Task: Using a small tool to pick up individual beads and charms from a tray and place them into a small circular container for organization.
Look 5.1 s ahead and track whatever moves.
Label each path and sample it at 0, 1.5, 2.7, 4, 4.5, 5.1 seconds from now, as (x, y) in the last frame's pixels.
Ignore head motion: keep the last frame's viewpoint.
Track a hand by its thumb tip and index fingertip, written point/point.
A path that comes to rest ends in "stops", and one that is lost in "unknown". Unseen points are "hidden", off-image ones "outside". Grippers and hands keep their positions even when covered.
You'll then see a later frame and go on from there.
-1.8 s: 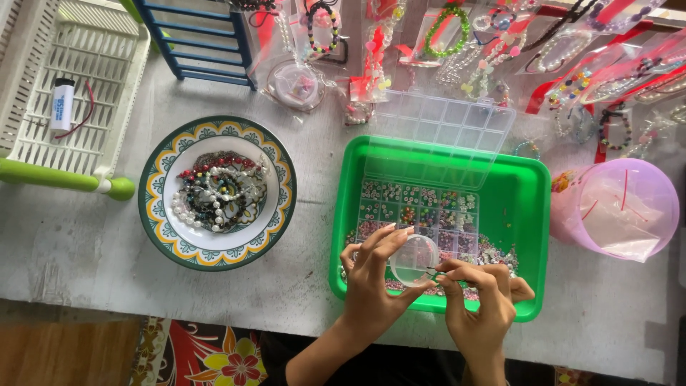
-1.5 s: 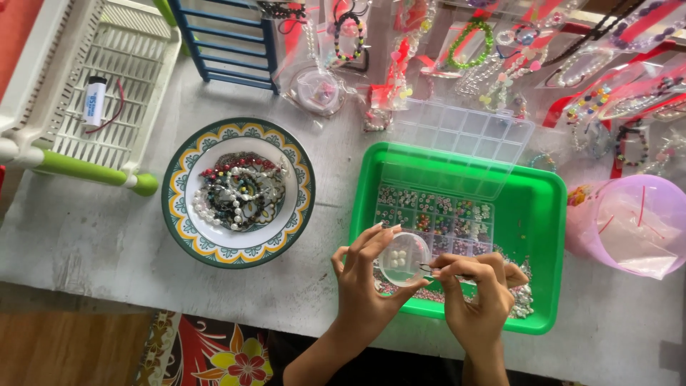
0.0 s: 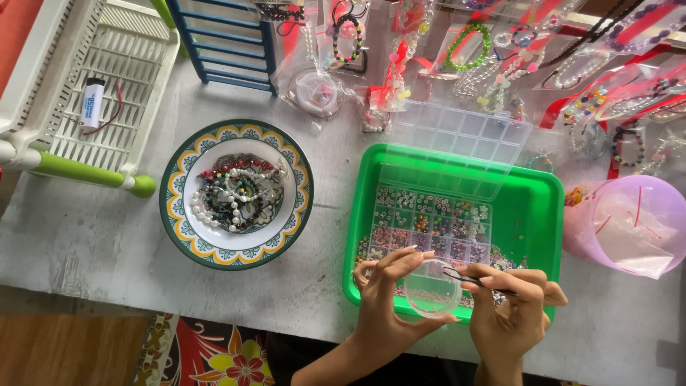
dark metal tweezers: (479, 282) (529, 294) (486, 280) (484, 281) (488, 283) (488, 276)
left hand: (456, 319)/(422, 262) (460, 307)/(432, 253) (462, 310)/(434, 257) (462, 312)/(434, 258) (462, 312)/(433, 257) (455, 304)/(427, 248)
right hand: (473, 272)/(489, 282) (524, 289)/(540, 302) (486, 272)/(487, 278) (480, 273)/(485, 281) (484, 274)/(489, 280) (476, 271)/(482, 273)

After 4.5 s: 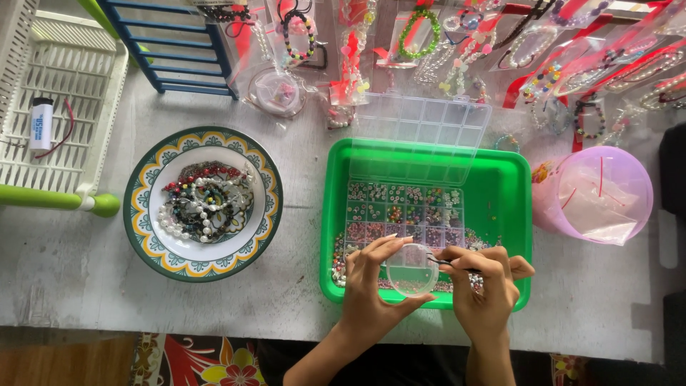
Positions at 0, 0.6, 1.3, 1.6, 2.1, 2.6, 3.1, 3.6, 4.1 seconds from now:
small clear round container: (413, 269) (404, 263) (418, 253) stops
dark metal tweezers: (456, 266) (460, 258) (461, 249) (460, 246) (468, 234) (449, 237) (447, 236) (460, 233) (445, 236)
left hand: (434, 297)/(402, 246) (427, 290)/(394, 238) (441, 279)/(408, 229) (439, 280)/(406, 229) (432, 271)/(400, 223) (438, 277)/(406, 227) stops
right hand: (452, 257)/(457, 263) (448, 255)/(454, 257) (455, 241)/(459, 246) (455, 240)/(464, 245) (459, 230)/(467, 234) (440, 231)/(442, 230) (438, 228)/(435, 228) (459, 232)/(469, 235) (432, 233)/(439, 232)

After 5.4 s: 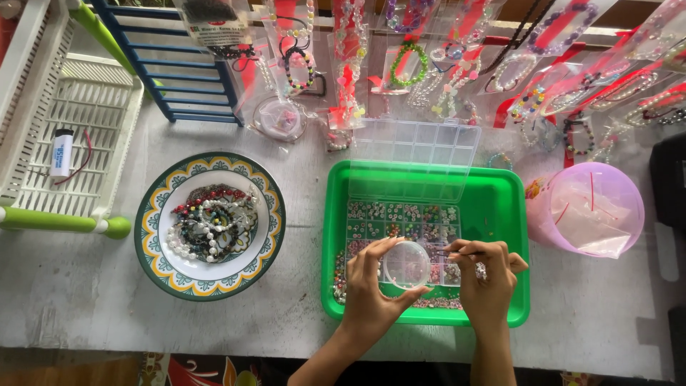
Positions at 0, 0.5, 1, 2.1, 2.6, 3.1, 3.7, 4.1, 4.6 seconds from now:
small clear round container: (406, 265) (404, 264) (405, 264) (410, 269) (403, 263) (404, 264) (403, 263) (390, 259) (407, 288)
dark metal tweezers: (459, 253) (453, 246) (455, 249) (446, 262) (455, 256) (455, 254) (452, 261) (451, 259) (513, 285)
left hand: (429, 291)/(396, 243) (427, 289)/(395, 242) (427, 289)/(395, 243) (431, 296)/(402, 248) (424, 287)/(390, 242) (426, 288)/(391, 242) (426, 288)/(392, 242) (414, 281)/(375, 239) (432, 318)/(391, 262)
right hand: (458, 248)/(461, 256) (454, 246)/(461, 248) (445, 245)/(447, 250) (440, 254)/(442, 260) (450, 252)/(451, 256) (442, 252)/(450, 253) (444, 256)/(443, 263) (437, 258)/(444, 263) (506, 287)/(521, 291)

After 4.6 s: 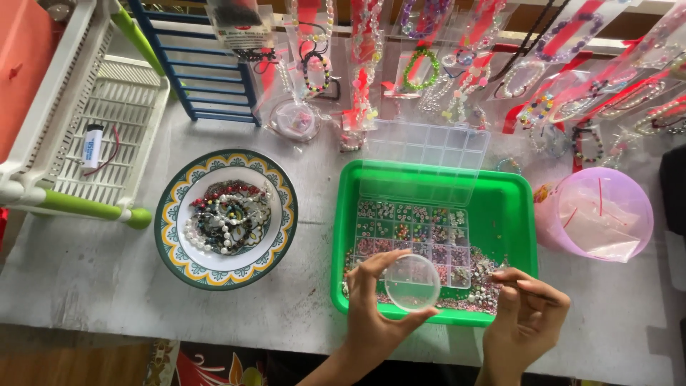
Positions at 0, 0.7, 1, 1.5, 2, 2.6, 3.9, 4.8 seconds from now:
small clear round container: (413, 282) (422, 299) (420, 296) (373, 276) (332, 259) (349, 265) stops
dark metal tweezers: (517, 283) (442, 306) (429, 308) (399, 275) (392, 241) (355, 263) (357, 261) (364, 257)
left hand: (436, 311)/(397, 256) (443, 323)/(409, 273) (440, 318)/(408, 272) (398, 301)/(362, 254) (357, 280)/(318, 240) (370, 286)/(336, 244) (371, 281)/(337, 243) (374, 286)/(337, 244)
right hand: (510, 285)/(525, 289) (437, 307)/(453, 309) (420, 312)/(434, 308) (405, 272)/(411, 275) (384, 242)/(388, 242) (351, 262)/(357, 264) (352, 258)/(355, 259) (356, 257)/(364, 255)

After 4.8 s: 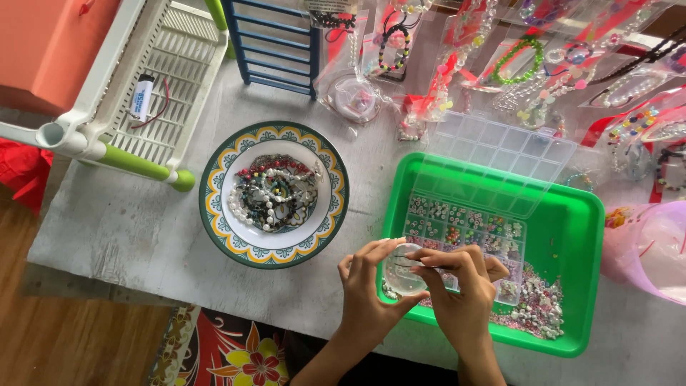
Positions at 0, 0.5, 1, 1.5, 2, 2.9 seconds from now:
small clear round container: (407, 269) (392, 261) (397, 263) (423, 267) (419, 270) (407, 268)
dark metal tweezers: (426, 265) (453, 253) (432, 282) (529, 264) (522, 276) (521, 284)
left hand: (430, 296)/(396, 245) (414, 287)/(380, 241) (418, 289)/(386, 242) (444, 295)/(413, 245) (441, 299)/(407, 248) (430, 295)/(397, 246)
right hand: (416, 262)/(427, 262) (449, 249)/(457, 255) (429, 281)/(430, 276) (536, 258)/(544, 268) (509, 269)/(522, 276) (520, 279)/(534, 289)

